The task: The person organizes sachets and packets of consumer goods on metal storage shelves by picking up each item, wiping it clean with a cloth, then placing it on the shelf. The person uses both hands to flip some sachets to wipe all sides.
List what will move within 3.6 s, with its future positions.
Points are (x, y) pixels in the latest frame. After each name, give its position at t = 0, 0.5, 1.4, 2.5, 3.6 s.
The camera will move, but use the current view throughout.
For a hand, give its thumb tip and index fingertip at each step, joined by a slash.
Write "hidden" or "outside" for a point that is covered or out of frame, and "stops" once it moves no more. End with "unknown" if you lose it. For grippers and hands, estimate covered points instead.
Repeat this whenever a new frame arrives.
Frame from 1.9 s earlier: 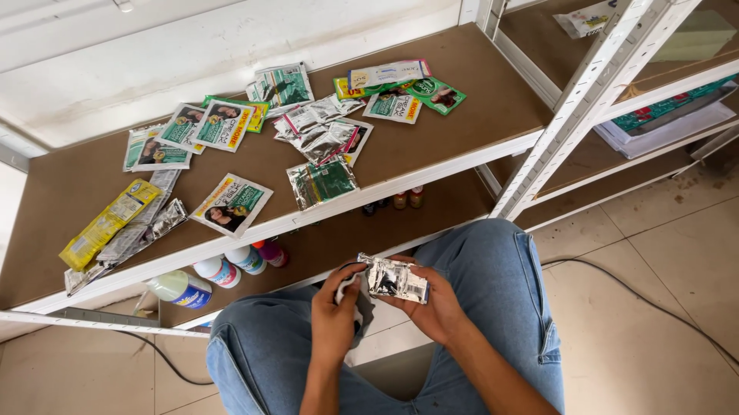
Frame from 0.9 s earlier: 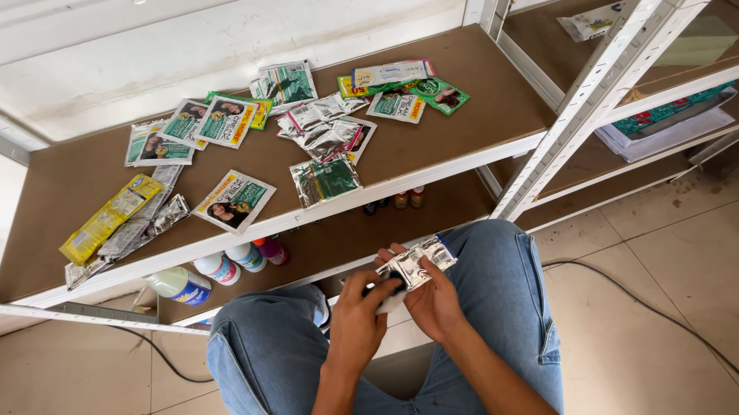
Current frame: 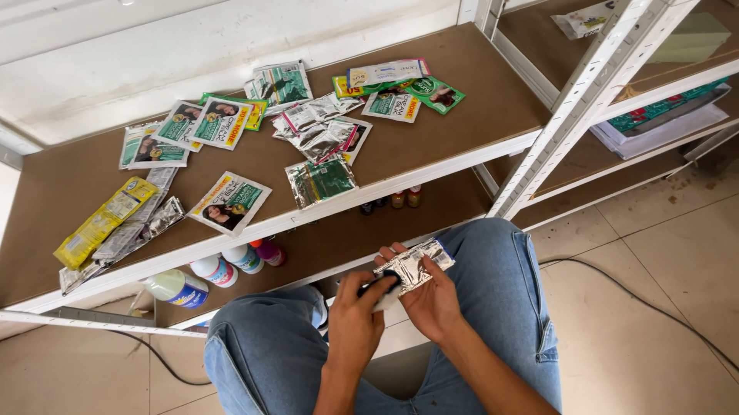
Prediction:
grey and black wiping cloth: (385, 290) (377, 285) (392, 296) (360, 285) (328, 288)
silver foil sachet with blue edge: (417, 264) (417, 269) (420, 263) (406, 269) (401, 266)
left hand: (375, 311)/(390, 277) (372, 306)/(386, 271) (382, 314)/(403, 285) (358, 287)/(357, 268) (332, 268)/(328, 268)
right hand: (426, 255)/(394, 246) (432, 254)/(400, 243) (432, 255)/(400, 241) (426, 255)/(391, 245) (401, 265)/(389, 266)

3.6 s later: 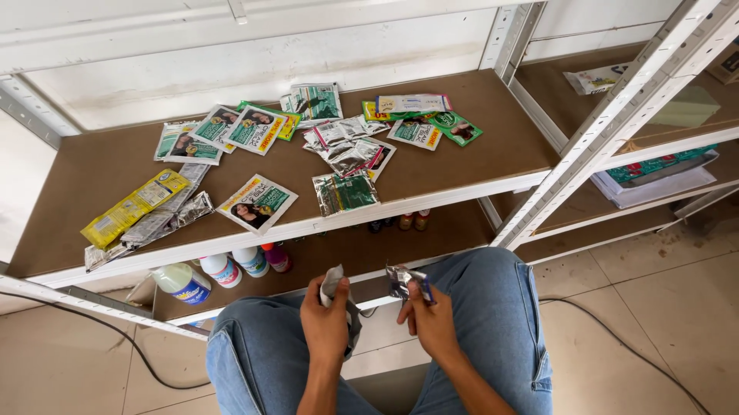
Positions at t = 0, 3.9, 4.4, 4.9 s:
grey and black wiping cloth: (339, 297) (363, 323) (370, 307) (365, 314)
left hand: (346, 279)/(340, 279) (383, 319)/(372, 314) (385, 308)/(373, 303) (384, 309)/(372, 304)

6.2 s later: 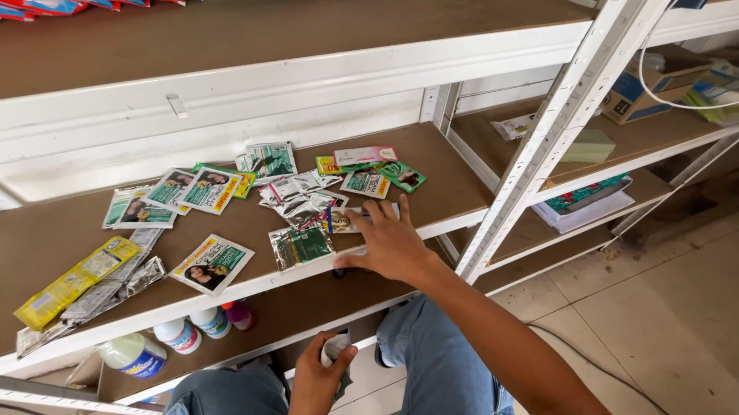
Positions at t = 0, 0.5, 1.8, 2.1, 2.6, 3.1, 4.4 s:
grey and black wiping cloth: (336, 352) (324, 345) (362, 352) (349, 351) (354, 347) stops
white and blue Dove sachet with foil back: (360, 218) (374, 307) (364, 365) (366, 360) (366, 361) (364, 364) (363, 366)
left hand: (355, 347)/(342, 344) (328, 336)/(325, 332) (348, 373)/(361, 339) (340, 370)/(351, 338) (341, 370)/(353, 335) (346, 369)/(357, 334) (345, 365)/(357, 329)
right hand: (340, 261)/(350, 212) (366, 306)/(358, 279) (386, 327)/(354, 330) (394, 322)/(354, 319) (377, 330)/(353, 327) stops

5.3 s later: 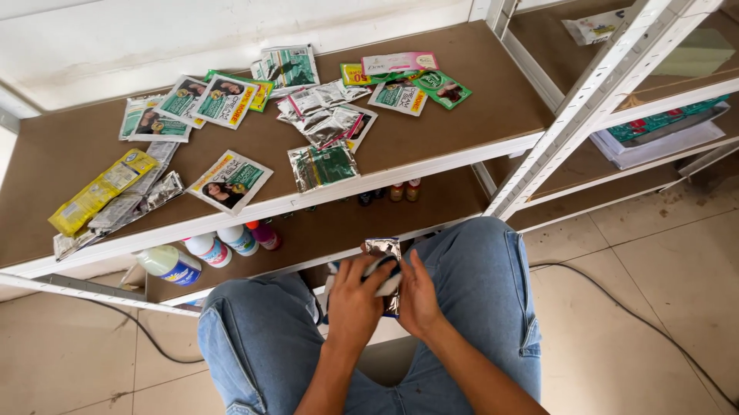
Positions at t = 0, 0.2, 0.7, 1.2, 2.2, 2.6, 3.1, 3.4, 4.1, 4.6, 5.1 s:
grey and black wiping cloth: (383, 277) (375, 273) (377, 273) (386, 276) (385, 280) (377, 269) (387, 276) (386, 275) (400, 282) (400, 284) (400, 289)
white and blue Dove sachet with foil back: (386, 272) (390, 273) (390, 274) (390, 269) (402, 262) (389, 274) (401, 258) (396, 267) (403, 251) (415, 251) (424, 249)
left hand: (376, 291)/(389, 263) (370, 288)/(381, 262) (368, 289)/(381, 258) (376, 288)/(391, 262) (371, 295)/(395, 273) (368, 287)/(381, 254) (377, 294)/(392, 263) (379, 291)/(392, 256) (384, 300)/(412, 270) (379, 299)/(411, 270) (380, 307)/(415, 277)
right hand: (418, 250)/(379, 249) (422, 247)/(378, 244) (424, 246)/(378, 243) (426, 247)/(381, 245) (438, 240)/(393, 228) (409, 253)/(382, 243) (414, 253)/(391, 235) (408, 250)/(384, 238) (433, 241)/(394, 231) (430, 241)/(405, 225) (439, 240)/(416, 221)

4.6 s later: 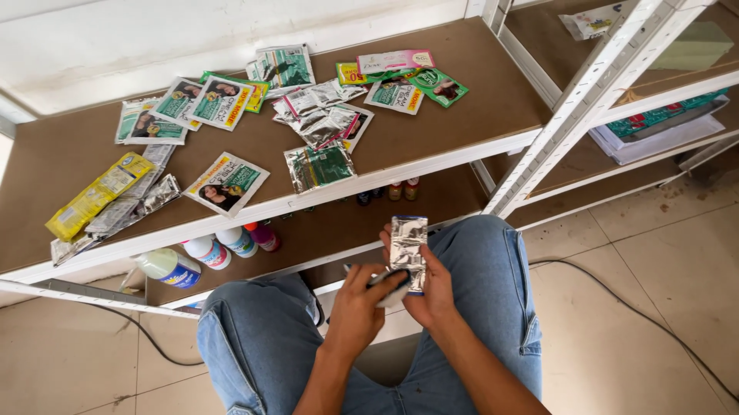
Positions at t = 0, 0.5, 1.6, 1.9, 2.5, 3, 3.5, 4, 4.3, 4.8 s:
grey and black wiping cloth: (393, 287) (393, 292) (362, 275) (351, 270) (358, 271) (372, 279) (363, 275) (356, 268) (339, 263) (342, 279)
white and blue Dove sachet with foil back: (408, 254) (416, 251) (377, 282) (372, 281) (374, 281) (376, 277) (379, 278) (376, 285) (372, 289) (367, 282)
left hand: (373, 303)/(403, 273) (374, 311)/(407, 280) (353, 290)/(363, 254) (346, 290)/(353, 252) (354, 287)/(362, 253) (366, 294)/(382, 265) (357, 290)/(370, 263) (350, 286)/(361, 250) (342, 278)/(343, 244) (352, 276)/(351, 263)
right hand: (422, 243)/(397, 227) (431, 242)/(407, 223) (369, 283)/(369, 254) (363, 287)/(360, 259) (365, 286)/(359, 261) (387, 274)/(374, 253) (398, 256)/(376, 252) (383, 268)/(371, 260) (382, 269)/(374, 264) (392, 261)/(375, 267)

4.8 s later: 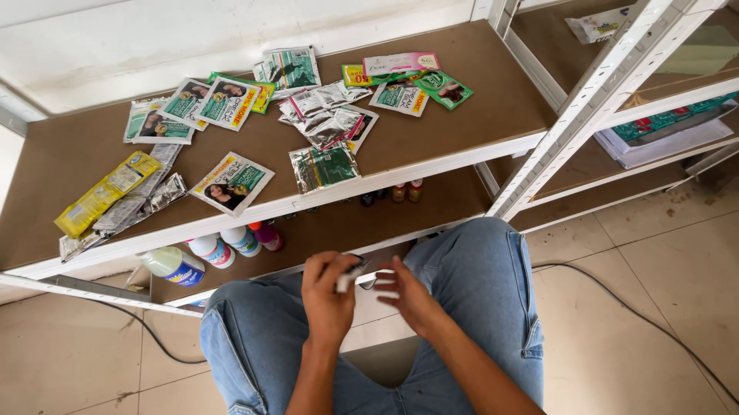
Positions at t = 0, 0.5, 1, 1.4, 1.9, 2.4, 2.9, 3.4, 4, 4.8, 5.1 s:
grey and black wiping cloth: (348, 277) (384, 292) (388, 286) (391, 287) (400, 291) (390, 290) (402, 294) (397, 296) (386, 284) stops
white and blue Dove sachet with foil back: (372, 280) (397, 257) (374, 261) (379, 259) (389, 255) (392, 257) (390, 257) (394, 256) (390, 260) (381, 265) (383, 266)
left hand: (357, 274)/(356, 261) (382, 304)/(395, 274) (376, 303)/(392, 274) (375, 304)/(395, 273) (388, 304)/(405, 281) (376, 306)/(402, 285) (381, 306)/(410, 285) (378, 306)/(408, 292) (369, 302)/(395, 274) (369, 297)/(389, 268) (370, 296)/(391, 267)
right hand: (397, 260)/(380, 266) (417, 261)/(395, 242) (416, 252)/(376, 243) (425, 249)/(381, 239) (419, 253)/(390, 239) (433, 247)/(391, 234) (434, 247)/(392, 234) (435, 246)/(394, 232) (416, 255)/(391, 240) (411, 258)/(378, 252) (417, 256)/(380, 249)

